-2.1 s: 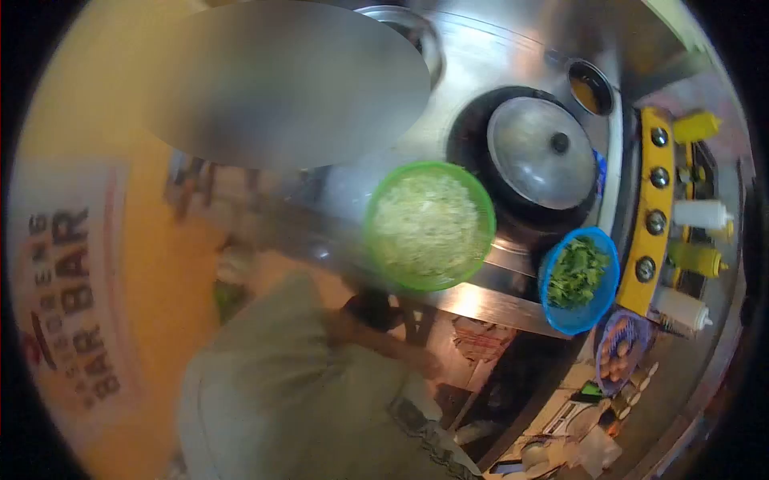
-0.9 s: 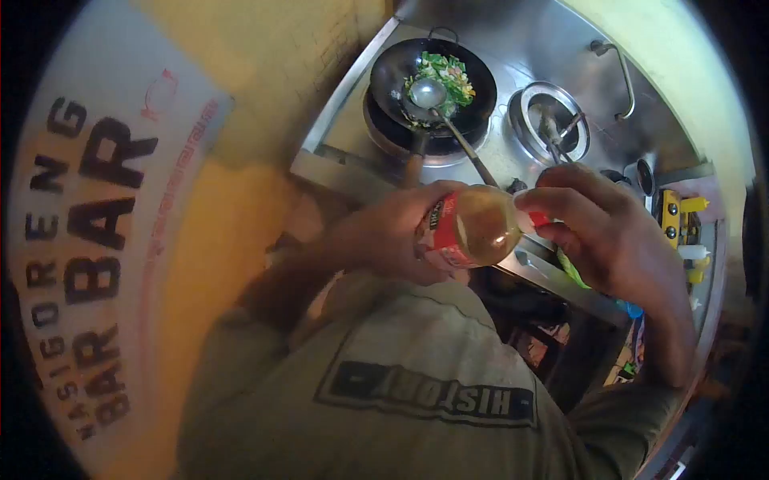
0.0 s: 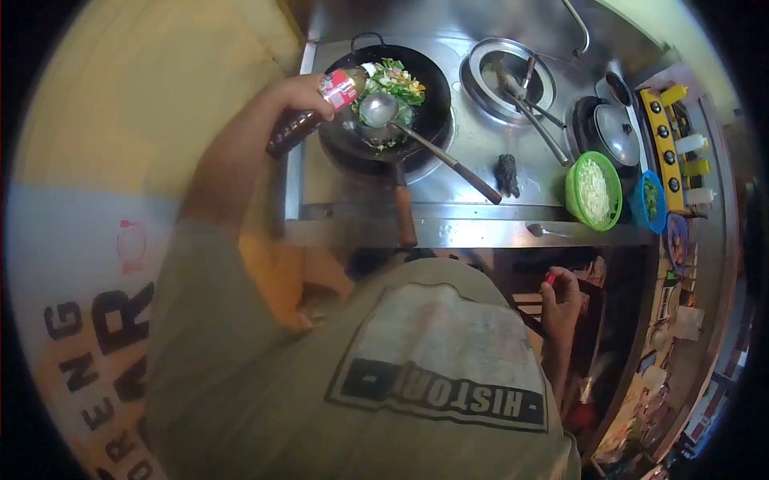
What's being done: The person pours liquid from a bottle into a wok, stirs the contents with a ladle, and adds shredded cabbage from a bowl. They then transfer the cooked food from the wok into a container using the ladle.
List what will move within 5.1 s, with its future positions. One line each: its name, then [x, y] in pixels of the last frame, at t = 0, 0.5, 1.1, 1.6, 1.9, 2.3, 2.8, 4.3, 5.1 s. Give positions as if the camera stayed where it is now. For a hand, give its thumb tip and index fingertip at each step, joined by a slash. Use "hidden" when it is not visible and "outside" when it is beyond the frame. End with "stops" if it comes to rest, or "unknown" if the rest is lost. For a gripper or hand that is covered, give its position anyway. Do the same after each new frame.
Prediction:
sauce bottle with red label: [317, 108] [317, 115] [320, 116] [320, 115] [322, 90] [365, 48] [343, 127] [329, 129] [563, 154]
red bottle cap: [550, 277] [553, 274] [552, 274] [549, 276] [550, 276] [592, 262] [575, 278] [563, 266] [725, 290]
left hand: [329, 114]/[334, 98] [326, 122]/[331, 107] [325, 123]/[328, 113] [327, 127]/[334, 111] [331, 111]/[331, 80] [380, 79]/[363, 27] [354, 137]/[360, 111] [339, 136]/[344, 121] [557, 192]/[581, 125]
right hand: [545, 283]/[551, 268] [548, 278]/[553, 264] [545, 278]/[552, 265] [543, 280]/[550, 266] [545, 280]/[552, 266] [581, 265]/[592, 250] [565, 282]/[576, 266] [554, 271]/[564, 256] [689, 256]/[707, 245]

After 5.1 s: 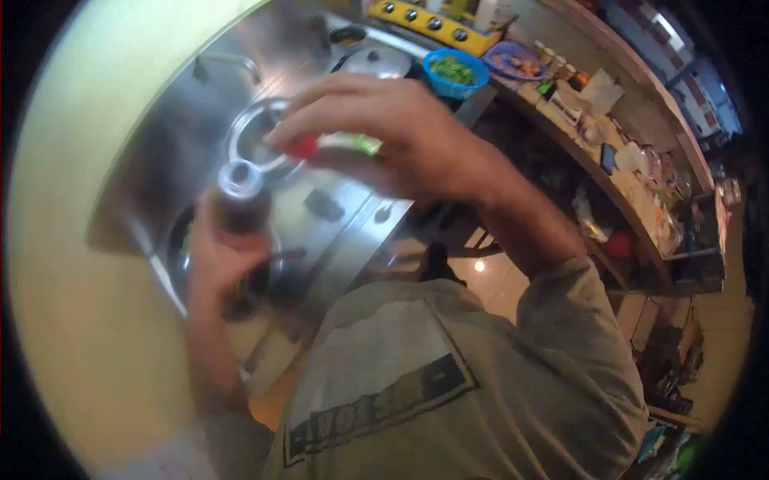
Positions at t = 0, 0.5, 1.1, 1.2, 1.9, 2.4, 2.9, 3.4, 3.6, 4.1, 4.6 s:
sauce bottle with red label: [242, 214] [505, 132] [546, 93] [554, 85] outside outside outside stops
red bottle cap: [302, 146] [545, 60] [587, 56] [588, 49] outside outside outside stops
long metal ladle with wooden handle: [272, 257] [272, 257] [272, 257] [272, 257] [272, 257] [272, 257] [272, 257] [244, 258] [237, 259] [241, 251] [223, 264]
left hand: [263, 241]/[227, 183] [522, 153]/[512, 107] [560, 106]/[551, 78] [569, 94]/[558, 69] [529, 111]/[526, 110] unknown
right hand: [318, 160]/[289, 137] [590, 104]/[579, 98] [579, 76]/[576, 69] [578, 67]/[575, 61] outside outside outside/[461, 1] [260, 252]/[262, 260] [271, 263]/[257, 253] [277, 269]/[263, 256] [263, 273]/[242, 260]

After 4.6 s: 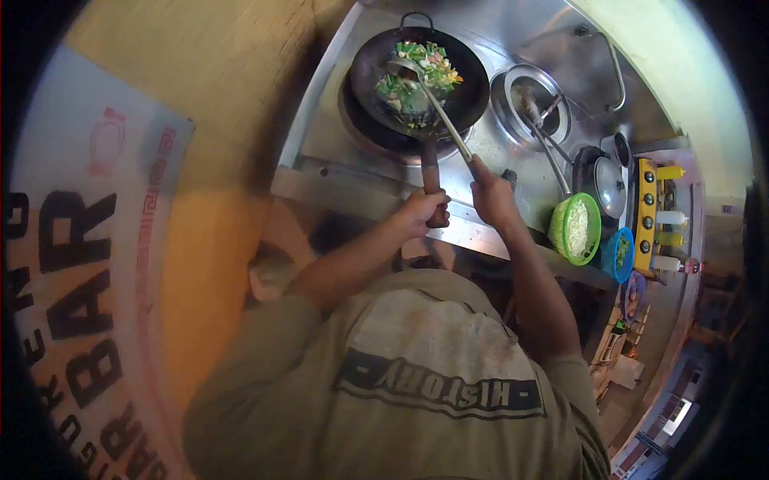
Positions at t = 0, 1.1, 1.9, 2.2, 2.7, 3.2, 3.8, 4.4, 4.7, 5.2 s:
long metal ladle with wooden handle: [442, 116] [473, 127] [456, 118] [465, 130] [473, 119] [474, 129] [476, 96] [469, 78] [475, 105] [471, 117]
left hand: [449, 194]/[446, 196] [456, 194]/[450, 198] [459, 196]/[453, 198] [461, 196]/[456, 199] [461, 197]/[457, 199] [460, 193]/[458, 196] [430, 217]/[439, 219] [464, 197]/[459, 197] [452, 193]/[448, 193] [407, 246]/[415, 243]
right hand: [476, 181]/[478, 151] [528, 178]/[517, 155] [498, 172]/[492, 148] [519, 196]/[513, 168] [516, 175]/[511, 147] [522, 186]/[514, 158] [506, 154]/[503, 131] [496, 131]/[489, 102] [512, 155]/[504, 130] [514, 187]/[511, 159]

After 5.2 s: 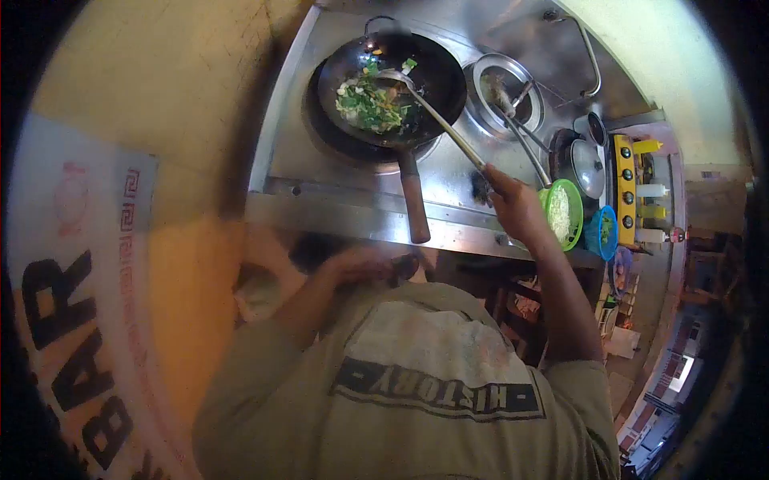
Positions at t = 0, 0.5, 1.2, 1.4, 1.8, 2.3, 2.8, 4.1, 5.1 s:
long metal ladle with wooden handle: [443, 124] [437, 109] [454, 150] [452, 121] [448, 124] [436, 148] [457, 116] [460, 118] [423, 142]
left hand: [389, 264]/[398, 257] [362, 220]/[372, 217] [420, 200]/[429, 212] [442, 188]/[436, 194] [436, 193]/[431, 198] [431, 192]/[426, 196] stops
right hand: [494, 193]/[489, 164] [477, 174]/[470, 146] [529, 212]/[513, 185] [500, 173]/[487, 148] [499, 174]/[488, 147] [488, 219]/[480, 190] [508, 175]/[495, 147] [502, 169]/[489, 144] [480, 202]/[465, 168]

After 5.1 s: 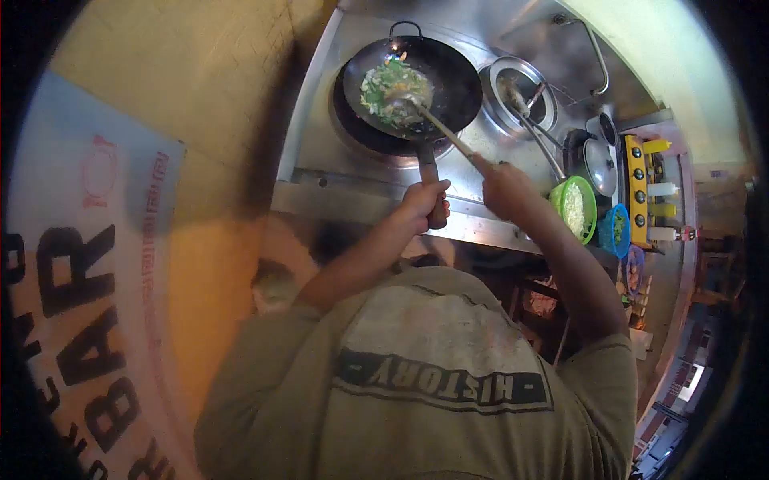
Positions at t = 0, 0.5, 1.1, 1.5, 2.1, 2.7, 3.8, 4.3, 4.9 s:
long metal ladle with wooden handle: [443, 130] [474, 103] [445, 140] [431, 95] [447, 119] [468, 152] [422, 128] [437, 140] [450, 139]
black wok with wooden handle: [412, 88] [412, 89] [411, 88] [412, 86] [415, 90] [428, 97] [412, 85] stops
left hand: [448, 179]/[441, 185] [448, 179]/[442, 187] [443, 179]/[438, 186] [441, 184]/[439, 188] [437, 183]/[438, 194] [452, 189]/[452, 196] [446, 188]/[442, 190] stops
right hand: [497, 185]/[482, 153] [515, 159]/[507, 136] [494, 197]/[486, 172] [461, 140]/[454, 113] [451, 146]/[454, 143] [480, 209]/[476, 203] [464, 185]/[459, 167] [487, 197]/[479, 174] [511, 196]/[498, 172]

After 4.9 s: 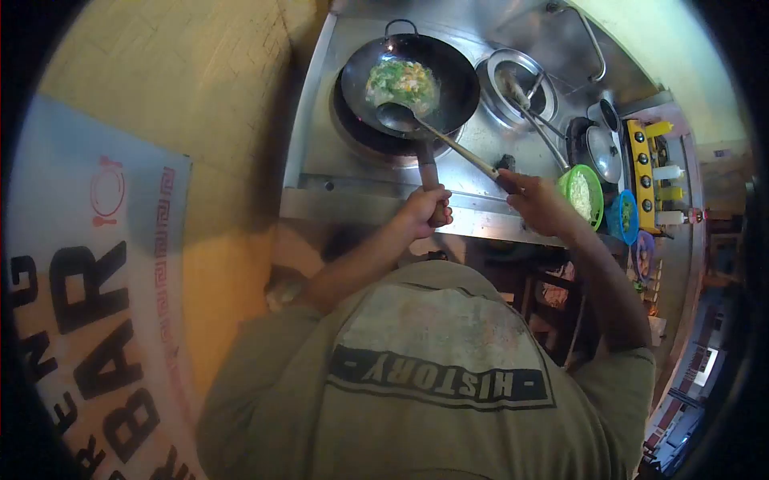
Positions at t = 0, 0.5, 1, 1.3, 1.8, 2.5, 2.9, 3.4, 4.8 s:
long metal ladle with wooden handle: [449, 142] [504, 126] [462, 115] [449, 99] [461, 105] [453, 121] [474, 104] [464, 108] [392, 89]
handful of shredded cabbage: hidden hidden hidden hidden hidden hidden [588, 192] [588, 195] [573, 76]
left hand: [449, 190]/[442, 191] [448, 188]/[444, 189] [448, 188]/[444, 188] [450, 185]/[446, 187] [450, 185]/[448, 191] [463, 140]/[455, 142] [489, 150]/[472, 137] [481, 145]/[460, 130] [386, 137]/[352, 92]
right hand: [513, 195]/[499, 172] [567, 167]/[541, 141] [499, 160]/[496, 139] [480, 139]/[469, 117] [494, 151]/[489, 131] [584, 194]/[592, 191] [582, 192]/[586, 187] [588, 193]/[592, 190] [566, 80]/[567, 65]

